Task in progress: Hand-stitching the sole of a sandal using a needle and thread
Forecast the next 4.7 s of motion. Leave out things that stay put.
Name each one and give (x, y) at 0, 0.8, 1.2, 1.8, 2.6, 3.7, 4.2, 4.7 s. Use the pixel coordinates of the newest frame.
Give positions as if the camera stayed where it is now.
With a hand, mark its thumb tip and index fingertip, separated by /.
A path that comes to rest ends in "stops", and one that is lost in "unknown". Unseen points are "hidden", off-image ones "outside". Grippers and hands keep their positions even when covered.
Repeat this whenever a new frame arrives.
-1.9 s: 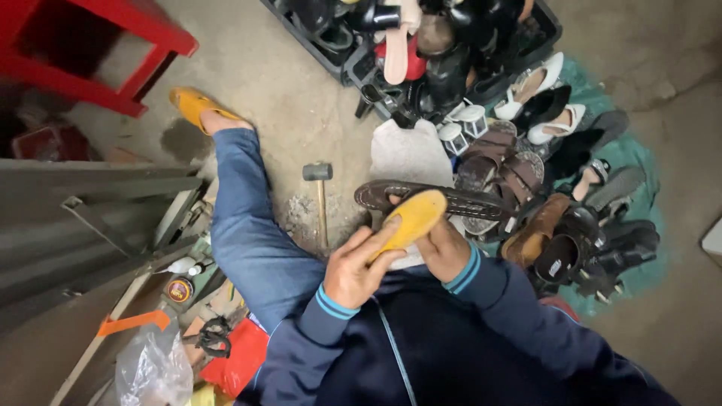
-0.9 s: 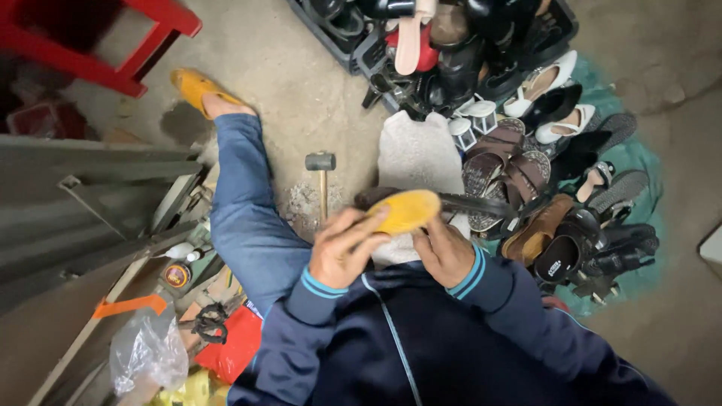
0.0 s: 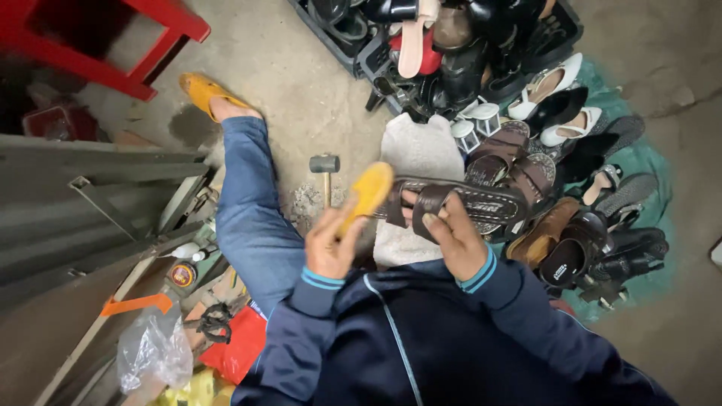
yellow wooden shoe brush: (367, 195) (400, 182) (430, 222) (407, 219) (385, 207) (399, 203) (422, 214) (422, 217)
dark brown two-strap sandal: (444, 205) (444, 200) (446, 192) (446, 195) (458, 180) (460, 212) (467, 196) (458, 175)
left hand: (366, 219)/(358, 198) (400, 206)/(390, 184) (418, 242)/(417, 220) (401, 244)/(398, 221) (381, 232)/(380, 202) (392, 228)/(393, 202) (416, 239)/(417, 214) (415, 243)/(416, 214)
right hand: (425, 215)/(416, 194) (455, 176)/(421, 179) (481, 170)/(426, 171) (476, 175)/(434, 173) (424, 206)/(432, 185) (489, 233)/(537, 199) (516, 185)/(529, 179) (457, 167)/(507, 132)

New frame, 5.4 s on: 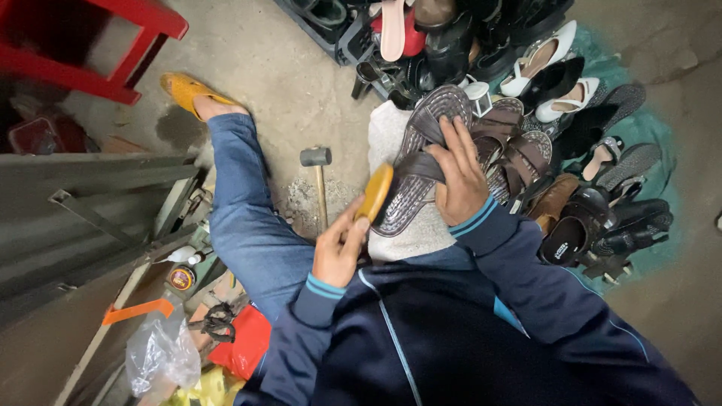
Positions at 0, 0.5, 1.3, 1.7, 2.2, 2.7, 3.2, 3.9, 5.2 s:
yellow wooden shoe brush: (376, 197) (377, 174) (373, 219) (370, 220) (375, 174) (375, 164) (343, 220) (334, 243) (277, 218)
dark brown two-strap sandal: (420, 161) (410, 166) (419, 175) (418, 176) (412, 207) (412, 209) (415, 217) (470, 283) (334, 182)
left hand: (364, 222)/(362, 198) (374, 198)/(368, 171) (368, 244)/(363, 216) (365, 246)/(360, 217) (373, 203)/(360, 173) (374, 192)/(366, 164) (337, 246)/(329, 224) (338, 268)/(323, 239) (287, 234)/(259, 211)
right hand: (444, 163)/(425, 146) (435, 171)/(418, 162) (430, 183)/(431, 149) (409, 148)/(433, 137) (407, 176)/(431, 175) (407, 177)/(427, 176) (414, 166)/(446, 144) (510, 242)/(509, 223) (370, 205)/(360, 180)

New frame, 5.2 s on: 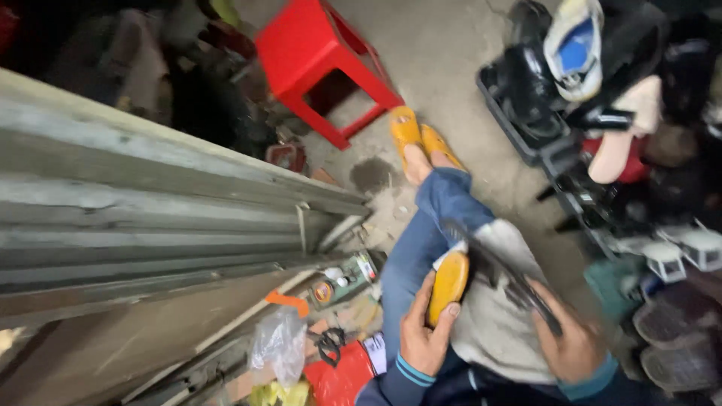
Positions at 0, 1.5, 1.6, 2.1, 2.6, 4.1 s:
yellow wooden shoe brush: (448, 288) (465, 249) (487, 270) (461, 243) (474, 247) (504, 289)
dark brown two-strap sandal: (504, 276) (518, 286) (514, 283) (515, 283) (519, 286) (510, 259)
left hand: (453, 306)/(433, 274) (466, 264)/(458, 237) (485, 292)/(479, 259) (460, 260)/(452, 235) (472, 264)/(465, 242) (495, 311)/(491, 283)
right hand: (536, 314)/(533, 285) (564, 321)/(551, 285) (563, 322)/(551, 285) (566, 325)/(554, 291) (560, 318)/(565, 294) (545, 298)/(544, 285)

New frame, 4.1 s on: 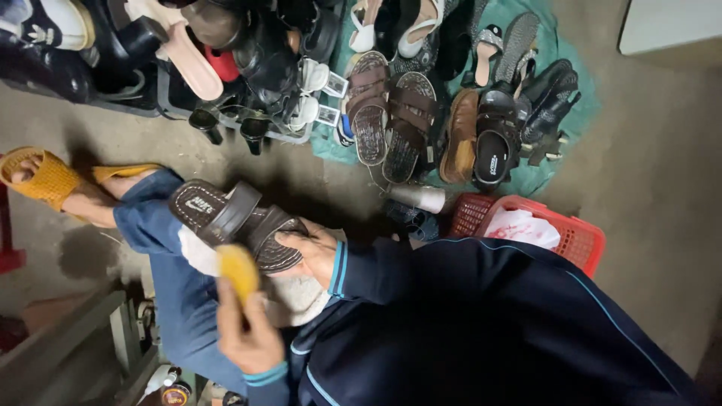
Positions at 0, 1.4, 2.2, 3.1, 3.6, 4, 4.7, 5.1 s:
yellow wooden shoe brush: (238, 274) (172, 309) (166, 323) (161, 351) (169, 343) (177, 341) (191, 323) (210, 299)
dark brown two-strap sandal: (239, 226) (410, 149) (364, 118) stops
blue sandal with white stitching: (413, 220) (413, 220) (408, 219) (412, 224) (414, 227) (395, 262) outside (298, 302)
left hand: (250, 298)/(223, 284) (185, 328)/(163, 320) (178, 342)/(163, 338) (164, 365)/(156, 358) (173, 356)/(165, 350) (198, 346)/(171, 347) (216, 323)/(197, 324) (250, 287)/(245, 290)
right hand: (276, 238)/(270, 225) (448, 172)/(450, 144) (425, 223)/(424, 218) (175, 194)/(175, 193) (75, 205)/(65, 191) (270, 215)/(289, 211) (339, 310)/(334, 285) (317, 294)/(307, 285)

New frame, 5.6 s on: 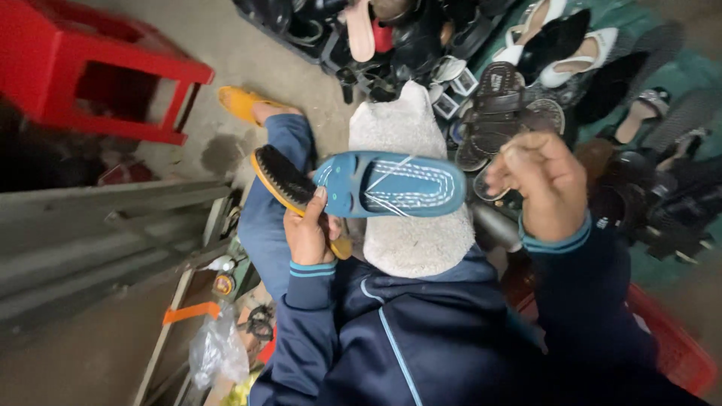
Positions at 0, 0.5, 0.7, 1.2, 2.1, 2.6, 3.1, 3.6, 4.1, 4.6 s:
yellow wooden shoe brush: (290, 189) (279, 223) (272, 230) (273, 227) (199, 306) (316, 341) (289, 333) stops
blue sandal with white stitching: (389, 185) (362, 189) (363, 188) (369, 186) (382, 156) (374, 146) stops
smartphone: (289, 312) (289, 312) (289, 312) (289, 312) (289, 312) (289, 312) (289, 312) (295, 311) (297, 354) (293, 325)
left hand: (325, 193)/(321, 195) (315, 216)/(315, 218) (310, 218)/(313, 231) (326, 220)/(331, 252) (242, 308)/(231, 302) (336, 342)/(338, 348) (308, 324)/(300, 332) (327, 305)/(292, 318) (312, 341)/(295, 366) (309, 312)/(288, 333)
right hand: (510, 157)/(505, 150) (400, 264)/(388, 260) (443, 250)/(429, 249) (447, 144)/(472, 90) (416, 180)/(430, 181) (406, 160)/(408, 156) (399, 168)/(411, 161) (403, 165)/(412, 160) (404, 164)/(421, 176) (407, 162)/(419, 168)

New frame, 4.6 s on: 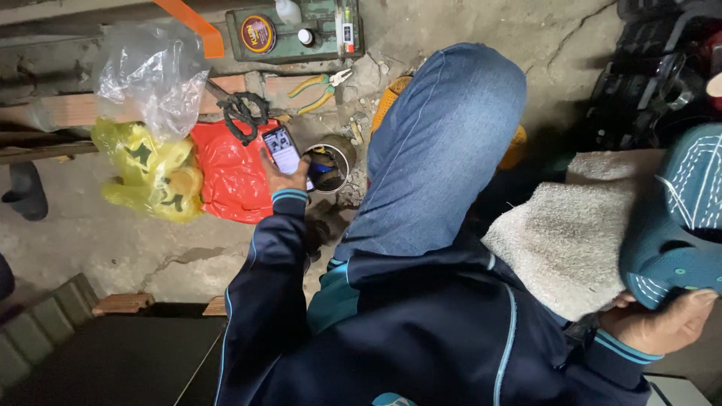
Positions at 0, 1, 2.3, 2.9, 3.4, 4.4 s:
smartphone: (285, 156) (314, 120) stops
left hand: (305, 156)/(261, 147) (333, 124)/(285, 107) (270, 183)/(278, 184) (312, 184)/(308, 181) (326, 182)/(325, 177) (308, 199)/(302, 196)
right hand: (703, 296)/(668, 284) (702, 286)/(680, 264) (696, 289)/(659, 283) (697, 295)/(656, 290) (702, 295)/(695, 260) (695, 290)/(654, 289)

